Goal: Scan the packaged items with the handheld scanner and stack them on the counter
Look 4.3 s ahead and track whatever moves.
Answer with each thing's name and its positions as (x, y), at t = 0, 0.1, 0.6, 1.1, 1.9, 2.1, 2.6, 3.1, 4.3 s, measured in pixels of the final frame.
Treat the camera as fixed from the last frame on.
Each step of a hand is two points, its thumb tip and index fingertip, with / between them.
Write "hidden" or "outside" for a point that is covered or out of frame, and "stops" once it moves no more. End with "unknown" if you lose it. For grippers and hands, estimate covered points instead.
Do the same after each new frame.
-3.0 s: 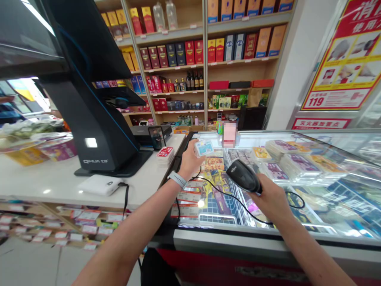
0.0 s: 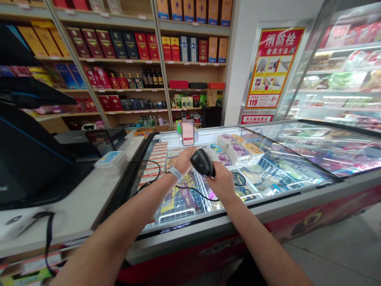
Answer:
black handheld barcode scanner: (203, 163) (201, 163) (200, 165) (194, 166) (191, 167) (191, 167) (192, 168) (191, 168) (195, 171)
yellow-label plastic pack: hidden (188, 155) (172, 158) (169, 154) (170, 154) (170, 154) (170, 154) (170, 153) (109, 155)
right hand: (209, 173)/(208, 166) (207, 174)/(207, 167) (204, 176)/(205, 171) (198, 177)/(198, 171) (196, 178)/(196, 173) (197, 178)/(197, 173) (195, 179)/(196, 174) (196, 179)/(197, 173) (202, 180)/(201, 173)

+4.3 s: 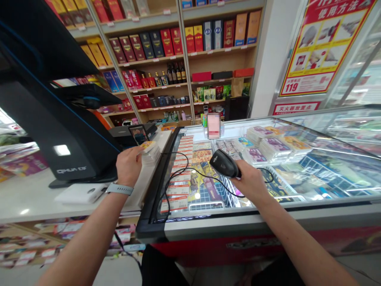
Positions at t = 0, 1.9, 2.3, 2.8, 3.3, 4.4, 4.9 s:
black handheld barcode scanner: (224, 164) (234, 156) (234, 156) (232, 157) (227, 157) stops
purple-label plastic pack: hidden hidden hidden (202, 148) (200, 142) stops
right hand: (232, 174)/(230, 167) (238, 167)/(239, 159) (238, 167)/(240, 161) (236, 168)/(238, 163) (231, 166)/(232, 163) stops

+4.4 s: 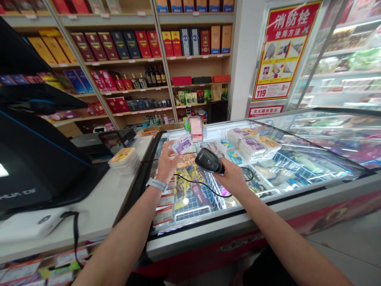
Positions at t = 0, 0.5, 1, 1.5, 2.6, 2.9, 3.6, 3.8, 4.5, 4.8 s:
purple-label plastic pack: (183, 145) (182, 145) (181, 144) (181, 143) (113, 191) (119, 190) (122, 184) stops
right hand: (214, 171)/(216, 167) (215, 171)/(216, 167) (215, 171)/(216, 167) (217, 174)/(215, 168) (219, 175)/(217, 169) (219, 175)/(217, 169) (219, 175)/(217, 169) (219, 174)/(217, 168) (223, 169)/(222, 161) (223, 170)/(223, 161)

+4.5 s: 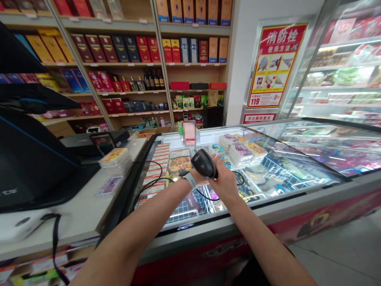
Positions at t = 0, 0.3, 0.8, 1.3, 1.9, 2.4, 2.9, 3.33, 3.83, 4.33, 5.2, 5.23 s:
blue-label plastic pack: hidden hidden hidden (178, 168) (170, 155) (176, 157) (176, 157) (176, 156) (142, 169) (97, 185) (106, 185) (106, 185)
right hand: (210, 173)/(210, 166) (211, 174)/(211, 166) (210, 174)/(211, 169) (210, 175)/(210, 170) (208, 176)/(210, 172) (206, 178)/(206, 173) (205, 179)/(206, 174) (206, 178)/(207, 174) (207, 178)/(208, 174) (207, 179)/(208, 172) (208, 176)/(208, 169) (208, 176)/(208, 169)

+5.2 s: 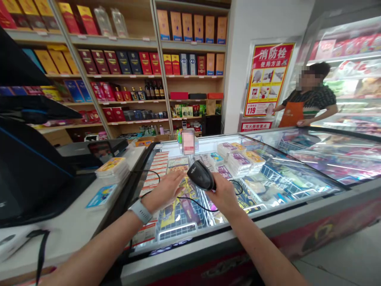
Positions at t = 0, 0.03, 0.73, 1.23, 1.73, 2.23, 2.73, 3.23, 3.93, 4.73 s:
purple-label plastic pack: (224, 172) (224, 172) (202, 176) (187, 179) (172, 169) (173, 167) (173, 166) (173, 166) (168, 172) hidden
left hand: (184, 188)/(188, 177) (190, 187)/(194, 177) (203, 193)/(202, 183) (180, 190)/(194, 182) (167, 174)/(165, 168) (169, 173)/(163, 168) (169, 175)/(163, 169) (169, 174)/(163, 169) (164, 175)/(164, 168) (79, 210)/(101, 189)

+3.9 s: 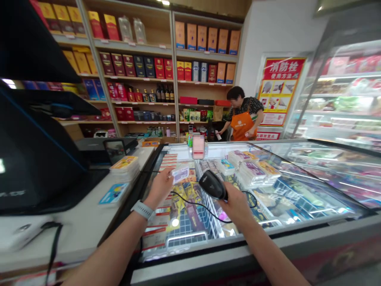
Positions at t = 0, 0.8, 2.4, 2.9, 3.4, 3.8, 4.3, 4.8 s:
black handheld barcode scanner: (213, 185) (215, 185) (215, 182) (219, 180) (220, 180) (221, 180) (215, 185) (215, 186)
purple-label plastic pack: (180, 174) hidden (114, 190) stops
blue-label plastic pack: (226, 164) (226, 164) (226, 164) (213, 167) (198, 171) (186, 175) (184, 168) (184, 169)
left hand: (177, 177)/(177, 170) (97, 205)/(118, 185) unknown

